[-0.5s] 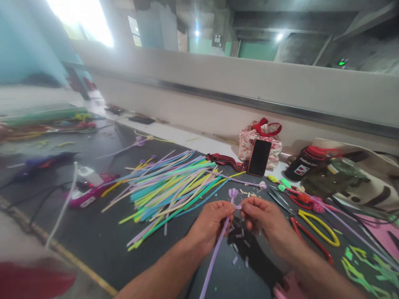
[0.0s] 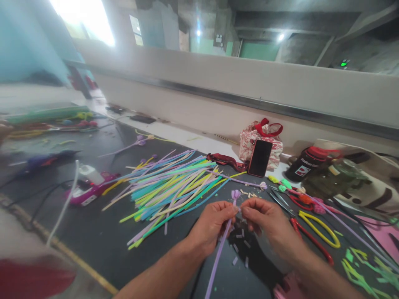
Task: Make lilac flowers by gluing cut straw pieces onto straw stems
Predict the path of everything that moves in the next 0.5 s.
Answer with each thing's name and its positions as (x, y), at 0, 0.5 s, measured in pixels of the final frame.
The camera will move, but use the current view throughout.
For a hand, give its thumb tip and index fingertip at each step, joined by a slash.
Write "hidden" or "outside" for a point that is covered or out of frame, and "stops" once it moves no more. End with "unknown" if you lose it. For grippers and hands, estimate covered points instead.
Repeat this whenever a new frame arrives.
long lilac straw stem with flower head: (221, 244) (211, 251)
small cut lilac straw piece: (239, 208) (248, 210)
left hand: (240, 207)/(234, 218) (246, 218)/(240, 223)
right hand: (241, 209)/(242, 215) (252, 210)/(253, 216)

